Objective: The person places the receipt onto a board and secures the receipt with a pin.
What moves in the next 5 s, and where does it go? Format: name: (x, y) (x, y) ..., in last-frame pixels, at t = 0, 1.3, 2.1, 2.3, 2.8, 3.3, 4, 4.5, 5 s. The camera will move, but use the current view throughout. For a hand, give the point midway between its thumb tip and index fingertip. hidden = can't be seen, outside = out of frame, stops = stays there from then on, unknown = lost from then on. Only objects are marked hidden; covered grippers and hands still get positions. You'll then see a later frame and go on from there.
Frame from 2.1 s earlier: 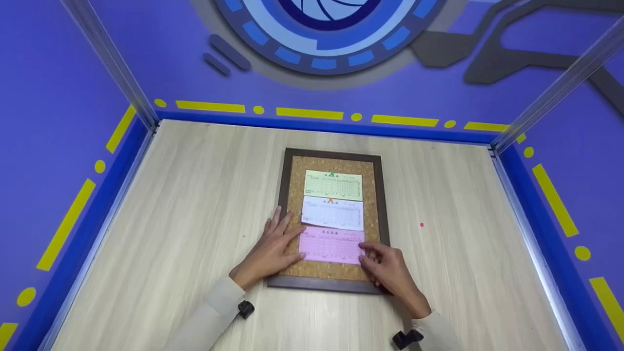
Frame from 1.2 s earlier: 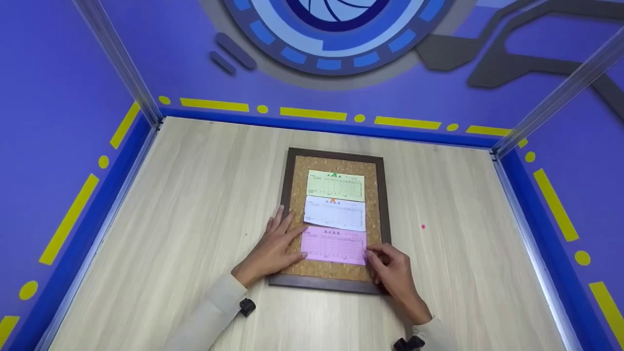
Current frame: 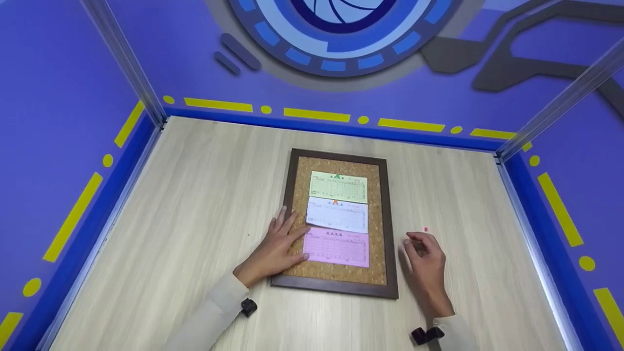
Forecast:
small red push pin: (426, 229) (427, 229) (426, 229) (427, 228) (423, 228) (406, 226) (379, 227) (364, 229) (345, 230)
right hand: (409, 241) (428, 236) (429, 234) (430, 234) (427, 233) (409, 230) (382, 230) (367, 232) (349, 234)

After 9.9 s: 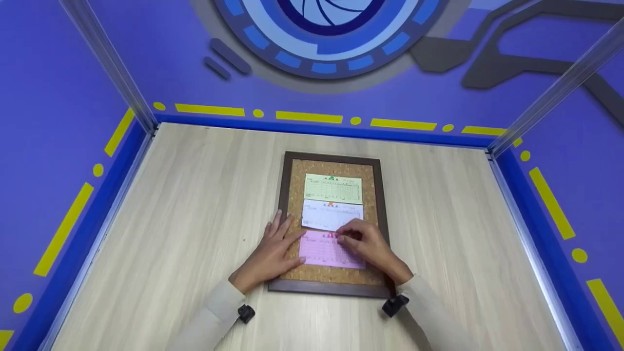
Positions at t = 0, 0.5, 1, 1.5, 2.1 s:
right hand: (340, 240) (348, 240) (358, 239) (368, 236) (375, 234)

